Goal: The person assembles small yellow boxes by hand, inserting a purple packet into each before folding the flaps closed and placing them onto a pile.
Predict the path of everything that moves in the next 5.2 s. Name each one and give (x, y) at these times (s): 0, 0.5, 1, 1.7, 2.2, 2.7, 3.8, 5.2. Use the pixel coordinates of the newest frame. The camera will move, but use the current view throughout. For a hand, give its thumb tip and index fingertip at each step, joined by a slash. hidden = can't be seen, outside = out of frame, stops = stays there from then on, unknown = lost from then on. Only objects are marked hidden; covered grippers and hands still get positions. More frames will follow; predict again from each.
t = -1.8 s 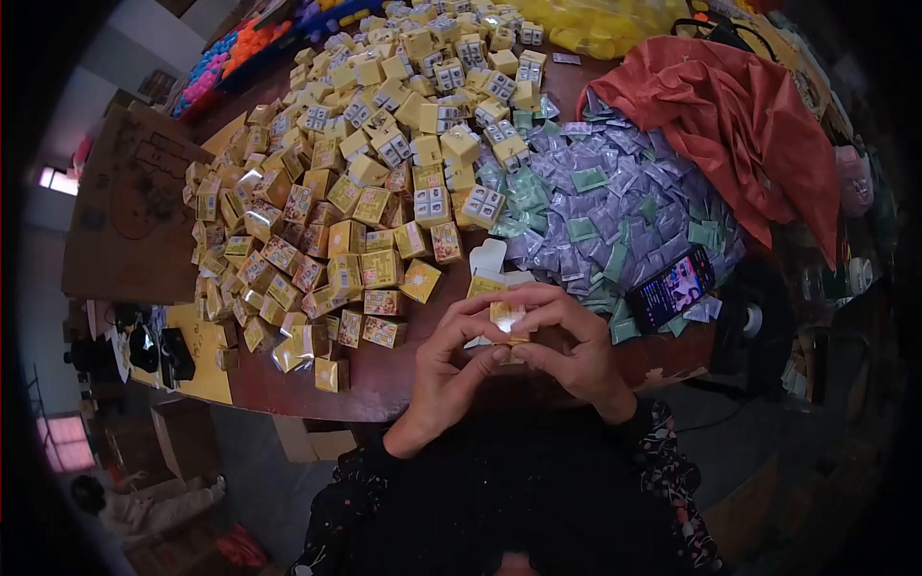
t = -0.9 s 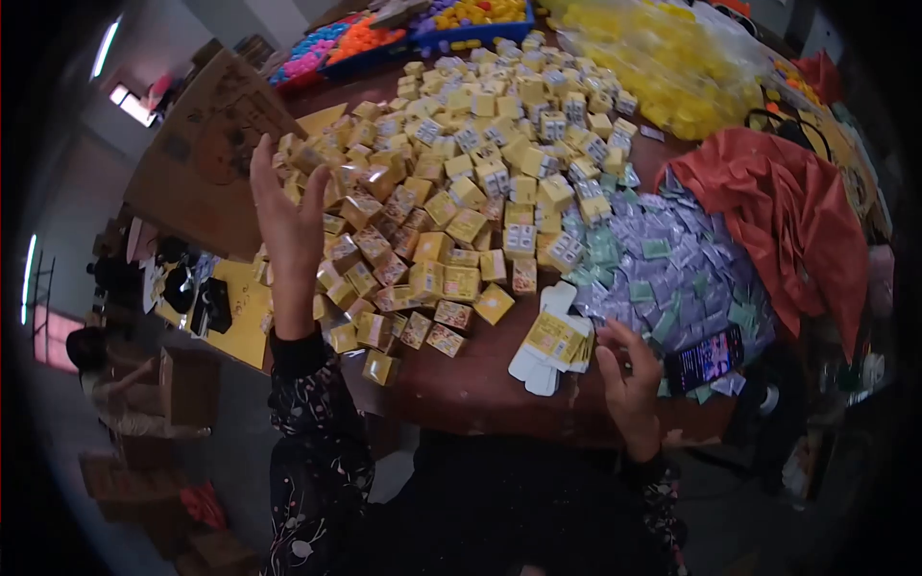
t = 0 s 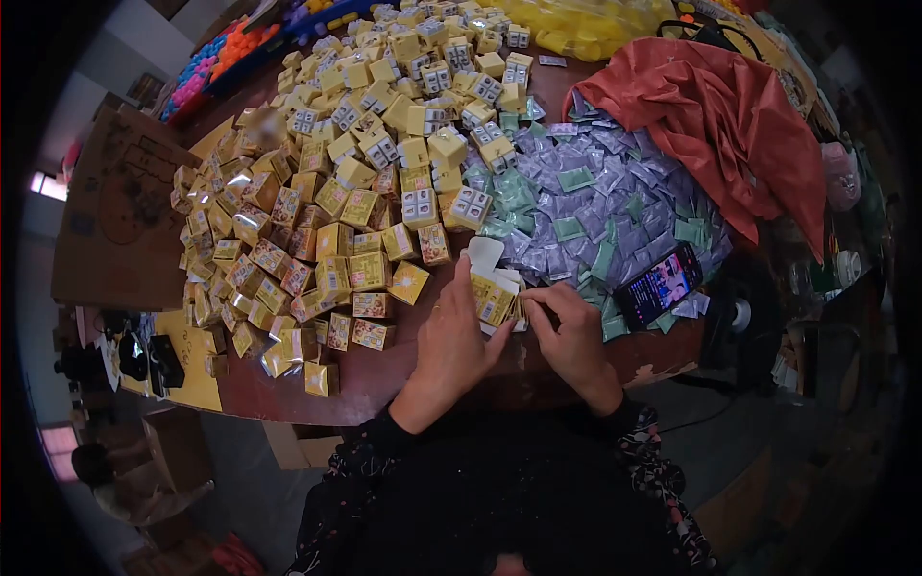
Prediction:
small yellow box: (488, 300) (487, 312) (500, 336) (504, 336) (502, 345) (500, 340) (504, 349) (487, 325)
left hand: (507, 327)/(458, 256) (483, 342)/(470, 282) (499, 362)/(489, 312) (508, 368)/(489, 306) (507, 374)/(502, 335) (498, 366)/(475, 330) (507, 364)/(495, 318) (481, 342)/(461, 326)
right hand: (532, 302)/(530, 294) (504, 342)/(502, 298) (506, 347)/(507, 298) (505, 342)/(509, 298) (508, 361)/(498, 321) (507, 351)/(501, 327) (514, 336)/(514, 328) (510, 358)/(517, 302)

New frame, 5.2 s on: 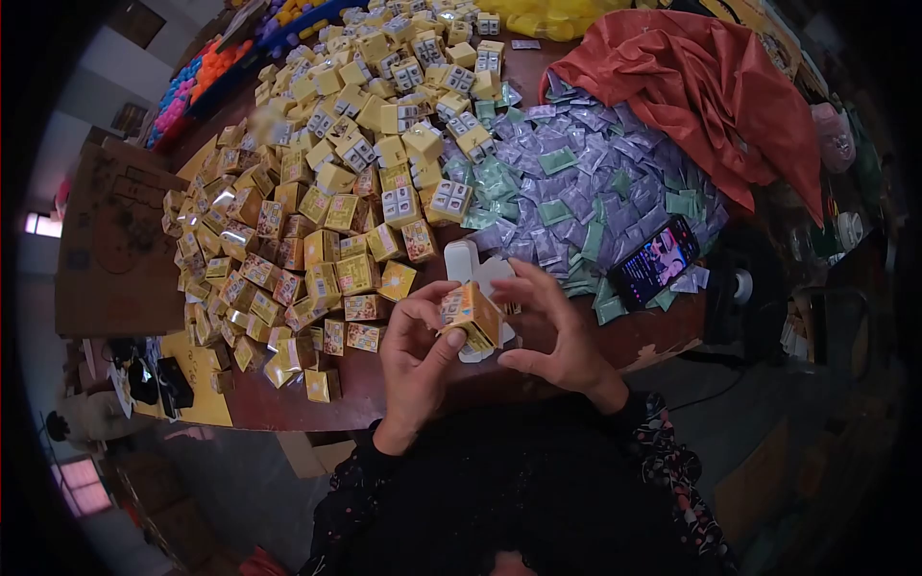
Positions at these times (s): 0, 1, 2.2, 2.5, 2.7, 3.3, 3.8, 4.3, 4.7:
small yellow box: (471, 318) (464, 334) (505, 334) (497, 336) (501, 340) (501, 327) (496, 331) (486, 326) (487, 331)
small purple packet: hidden hidden (501, 324) (493, 336) (495, 342) (504, 330) hidden hidden hidden
left hand: (466, 336)/(445, 322) (471, 374)/(459, 322) (513, 387)/(475, 306) (504, 386)/(480, 313) (504, 386)/(485, 321) (493, 360)/(483, 318) (489, 357)/(488, 335) (482, 350)/(469, 322) (485, 352)/(475, 315)
right hand: (499, 350)/(501, 293) (610, 252)/(608, 227) (505, 365)/(502, 298) (496, 371)/(496, 309) (496, 370)/(497, 316) (498, 357)/(502, 302) (494, 350)/(493, 317) (487, 349)/(492, 328) (492, 336)/(497, 322)

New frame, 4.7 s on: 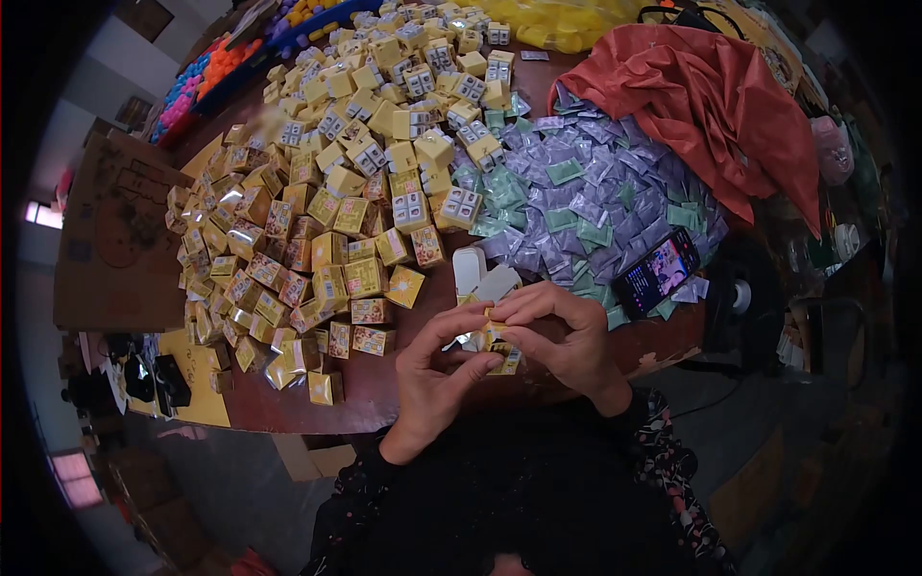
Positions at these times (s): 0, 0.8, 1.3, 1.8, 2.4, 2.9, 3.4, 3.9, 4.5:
small yellow box: (498, 336) (491, 326) (213, 225) hidden hidden hidden hidden hidden hidden
small yellow box: hidden hidden (462, 332) (484, 321) (478, 333) (493, 350) stops
left hand: (496, 356)/(487, 320) (487, 350)/(491, 338) (221, 247)/(204, 236) (498, 348)/(453, 273) (494, 361)/(454, 303) (487, 383)/(479, 337) (479, 373)/(465, 357) (491, 370)/(461, 331) (498, 367)/(474, 332)
right hand: (503, 340)/(508, 327) (498, 353)/(502, 342) (567, 276)/(561, 242) (533, 280)/(530, 265) (497, 358)/(494, 298) (496, 364)/(490, 320) (487, 362)/(482, 337) (491, 354)/(484, 329) (499, 338)/(502, 333)

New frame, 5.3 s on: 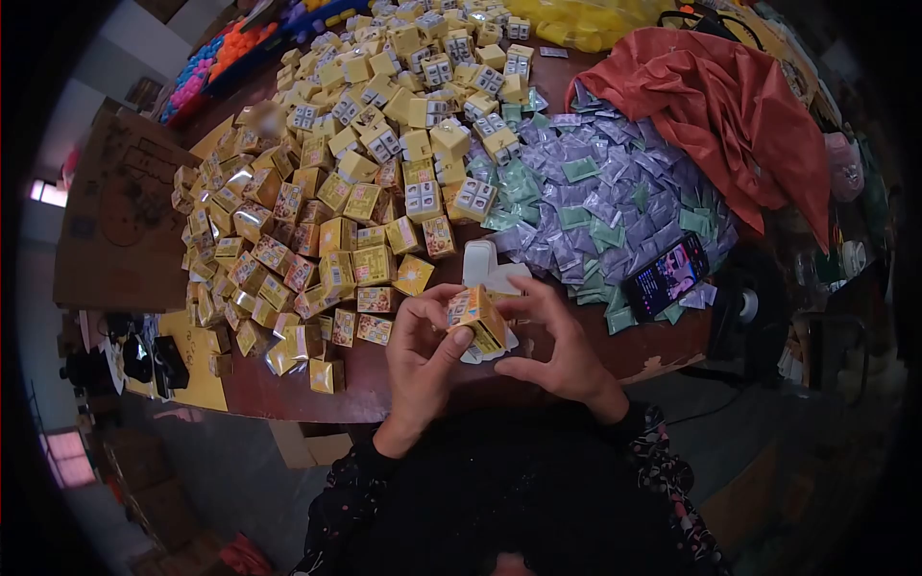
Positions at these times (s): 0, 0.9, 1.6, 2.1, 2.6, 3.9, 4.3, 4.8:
small yellow box: (477, 321) (478, 336) (484, 323) (446, 306) (386, 318) (455, 310) (462, 320) (494, 330)
small purple packet: hidden hidden hidden hidden (511, 244) (503, 268) (478, 308) (493, 324)
left hand: (469, 333)/(443, 317) (488, 376)/(472, 299) (491, 354)/(476, 301) (463, 340)/(428, 287) (409, 346)/(362, 303) (467, 338)/(436, 286) (469, 342)/(447, 288) (489, 370)/(471, 305)
right hand: (499, 359)/(509, 285) (594, 214)/(603, 190) (586, 215)/(590, 203) (574, 240)/(577, 233) (522, 241)/(523, 232) (511, 262)/(520, 266) (490, 307)/(494, 299) (502, 365)/(492, 289)

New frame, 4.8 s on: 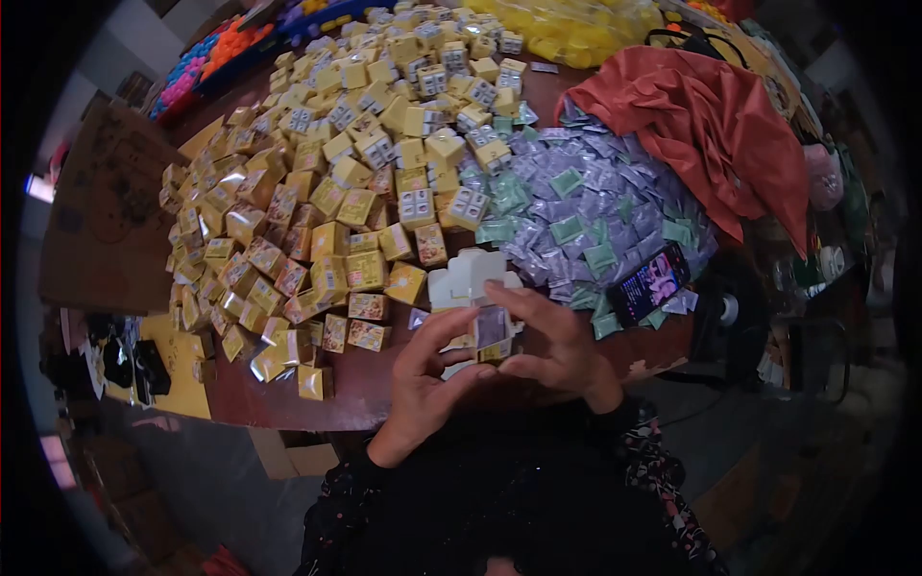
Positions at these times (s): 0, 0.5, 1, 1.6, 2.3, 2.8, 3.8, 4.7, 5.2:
small yellow box: (493, 333) (491, 351) (490, 339) (477, 338) (173, 236) hidden hidden hidden hidden
small yellow box: (464, 323) (464, 323) (464, 323) (464, 323) (464, 323) (464, 323) (457, 321) (462, 333) (477, 346)
left hand: (485, 372)/(469, 309) (486, 371)/(472, 337) (490, 363)/(477, 311) (479, 360)/(479, 335) (209, 253)/(174, 233) (422, 283)/(419, 261) (453, 344)/(427, 303) (482, 362)/(454, 305) (487, 372)/(472, 319)
right hand: (501, 366)/(492, 292) (493, 355)/(484, 325) (489, 348)/(490, 322) (484, 356)/(487, 339) (537, 294)/(528, 274) (554, 288)/(548, 276) (470, 338)/(475, 306) (496, 329)/(499, 301) (487, 355)/(487, 305)

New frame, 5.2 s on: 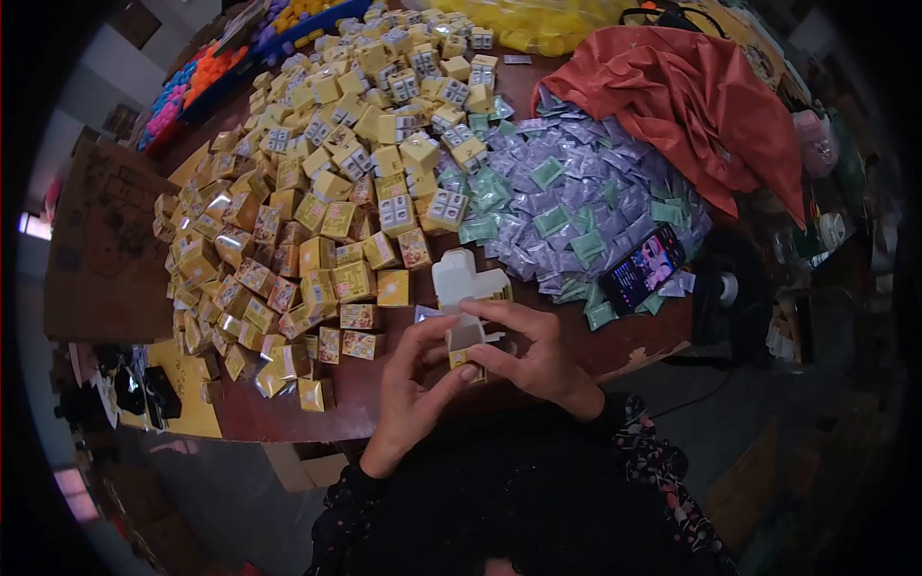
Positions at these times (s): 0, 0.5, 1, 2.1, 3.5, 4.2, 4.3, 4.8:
small yellow box: (468, 347) (469, 360) (464, 354) (451, 346) (341, 354) (416, 350) (419, 350) (450, 358)
small purple packet: (426, 314) (426, 314) (426, 314) (426, 314) (412, 321) (419, 341) (425, 342) (456, 352)
left hand: (474, 373)/(454, 321) (467, 378)/(444, 347) (472, 374)/(444, 327) (464, 364)/(449, 329) (361, 374)/(328, 325) (431, 373)/(403, 324) (436, 373)/(404, 323) (452, 390)/(434, 346)
right hand: (472, 356)/(467, 306) (468, 360)/(460, 329) (468, 359)/(469, 340) (465, 357)/(461, 340) (425, 319)/(427, 312) (437, 346)/(432, 338) (436, 339)/(428, 326) (455, 376)/(439, 320)

